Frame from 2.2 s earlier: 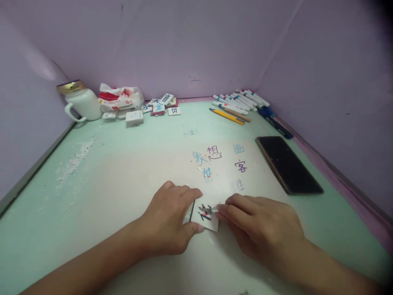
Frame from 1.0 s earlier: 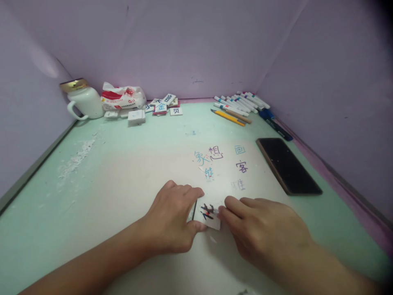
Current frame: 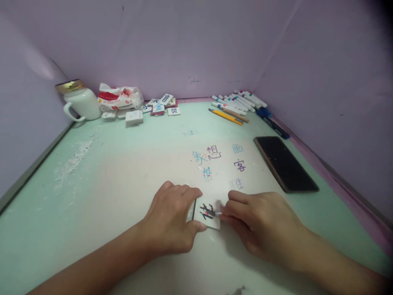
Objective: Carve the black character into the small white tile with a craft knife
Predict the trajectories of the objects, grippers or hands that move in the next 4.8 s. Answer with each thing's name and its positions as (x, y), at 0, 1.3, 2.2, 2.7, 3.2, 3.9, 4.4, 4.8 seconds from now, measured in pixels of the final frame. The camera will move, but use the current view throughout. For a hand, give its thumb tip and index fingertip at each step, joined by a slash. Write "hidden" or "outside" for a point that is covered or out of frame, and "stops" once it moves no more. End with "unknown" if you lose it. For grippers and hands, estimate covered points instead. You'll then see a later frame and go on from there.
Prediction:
small white tile with black character 化: (208, 212) (207, 213) (208, 205) (219, 195) (219, 194) (212, 202) (210, 205) (205, 203)
silver craft knife: (221, 214) (222, 216) (249, 185) (239, 213) (242, 209) (246, 200) (244, 201) (243, 203)
left hand: (200, 224)/(200, 199) (200, 223)/(200, 200) (202, 213)/(202, 193) (188, 194)/(190, 166) (184, 191)/(190, 172) (195, 197)/(205, 201) (194, 197)/(200, 208) (179, 180)/(182, 180)
right hand: (229, 211)/(232, 221) (229, 216)/(233, 225) (225, 204)/(223, 193) (251, 205)/(225, 195) (231, 199)/(218, 193) (213, 203)/(219, 197) (211, 209)/(218, 206) (212, 208)/(212, 208)

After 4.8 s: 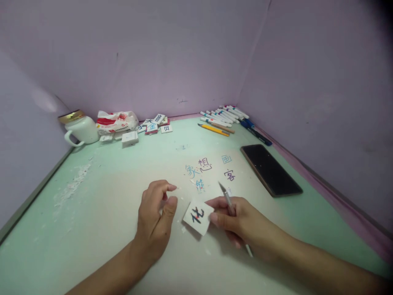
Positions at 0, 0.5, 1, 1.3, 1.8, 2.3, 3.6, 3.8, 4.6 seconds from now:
small white tile with black character 化: (198, 216) (199, 226) (196, 220) (201, 221) (201, 220) (201, 220) (197, 218) stops
silver craft knife: (233, 212) (225, 195) (218, 200) (216, 206) (219, 212) (218, 212) (218, 208) (217, 210) (219, 216)
left hand: (171, 196)/(174, 196) (200, 242)/(193, 215) (193, 230)/(192, 201) (193, 232)/(197, 206) (196, 231)/(197, 208) (196, 230)/(197, 209) (195, 227)/(193, 207) stops
right hand: (204, 221)/(205, 220) (223, 197)/(214, 198) (221, 202)/(212, 200) (220, 206)/(214, 205) (222, 211)/(216, 211) (220, 211)/(217, 212) (219, 208)/(218, 211) (219, 209)/(222, 215) (221, 215)/(222, 220)

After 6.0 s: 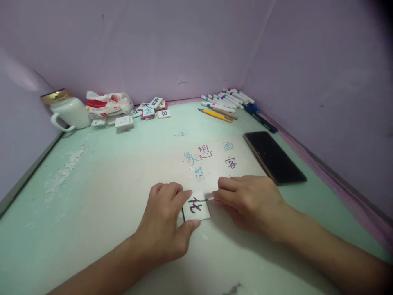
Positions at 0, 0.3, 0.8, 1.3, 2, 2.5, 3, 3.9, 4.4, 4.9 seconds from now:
silver craft knife: (213, 198) (212, 198) (213, 199) (214, 200) (213, 201) (213, 202) (213, 204) (215, 211) (224, 195) (244, 189)
left hand: (194, 216)/(193, 198) (194, 216)/(193, 201) (194, 216)/(193, 198) (194, 216)/(195, 199) (195, 217)/(194, 199) (195, 218)/(197, 200) (195, 220)/(199, 201) (197, 220)/(197, 199) (196, 221)/(198, 200) (196, 209)/(192, 188)
right hand: (218, 194)/(226, 203) (222, 197)/(224, 206) (220, 198)/(221, 204) (227, 198)/(222, 203) (218, 201)/(224, 206) (220, 205)/(223, 208) (221, 205)/(222, 209) (218, 208)/(227, 215) (224, 196)/(222, 198) (214, 202)/(210, 201)

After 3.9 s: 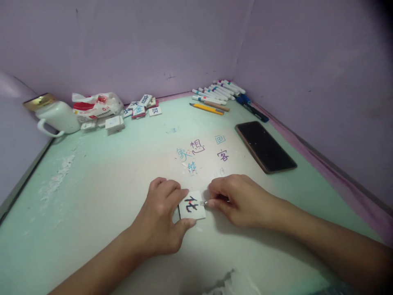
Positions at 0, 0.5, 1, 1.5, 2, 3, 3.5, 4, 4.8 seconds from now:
small white tile with black character 化: (192, 206) (192, 205) (189, 196) (192, 195) (189, 198) (188, 200) (192, 196) (191, 203) (192, 205)
silver craft knife: (209, 204) (216, 188) (234, 181) (232, 200) (229, 211) (227, 215) (224, 195) (214, 192) (213, 196)
left hand: (191, 215)/(190, 195) (190, 215)/(191, 196) (188, 204)/(182, 184) (194, 210)/(192, 209) (194, 206)/(189, 211) (187, 210)/(187, 218) (181, 204)/(185, 210) (193, 216)/(186, 194) (189, 216)/(189, 193)
right hand: (211, 202)/(220, 207) (216, 189)/(215, 191) (205, 196)/(202, 195) (203, 198)/(203, 204) (200, 210)/(201, 216) (199, 211)/(199, 215) (200, 200)/(203, 207) (199, 204)/(211, 210) (213, 195)/(205, 192)

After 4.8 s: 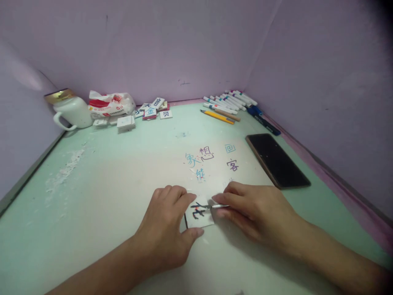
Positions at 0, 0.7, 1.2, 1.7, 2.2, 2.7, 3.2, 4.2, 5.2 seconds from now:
silver craft knife: (222, 206) (217, 199) (215, 205) (212, 206) (211, 206) (212, 205) (211, 206) (211, 208) (215, 209)
right hand: (222, 205)/(213, 201) (226, 198)/(216, 199) (225, 203)/(216, 204) (217, 204)/(215, 207) (218, 204)/(216, 210) (218, 203)/(218, 208) (217, 204)/(216, 209) (217, 206)/(221, 216) (224, 208)/(228, 215)

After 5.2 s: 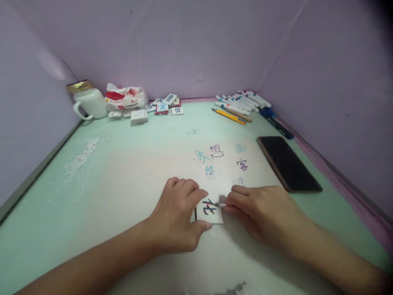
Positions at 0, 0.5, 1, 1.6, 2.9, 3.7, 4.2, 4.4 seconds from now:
small white tile with black character 化: (209, 208) (209, 208) (208, 208) (209, 208) (209, 208) (204, 198) (208, 193) (207, 193)
silver craft knife: (223, 205) (223, 205) (221, 206) (221, 204) (225, 206) (228, 189) (228, 188) (229, 185)
left hand: (205, 221)/(208, 199) (206, 221)/(207, 198) (205, 221)/(207, 198) (206, 222)/(206, 198) (206, 222)/(207, 198) (198, 207)/(202, 187) (204, 203)/(209, 183) (205, 202)/(209, 183)
right hand: (233, 204)/(236, 211) (234, 204)/(229, 209) (230, 205)/(226, 211) (228, 204)/(228, 210) (245, 211)/(236, 217) (234, 188)/(229, 191) (234, 188)/(228, 192) (234, 185)/(227, 188)

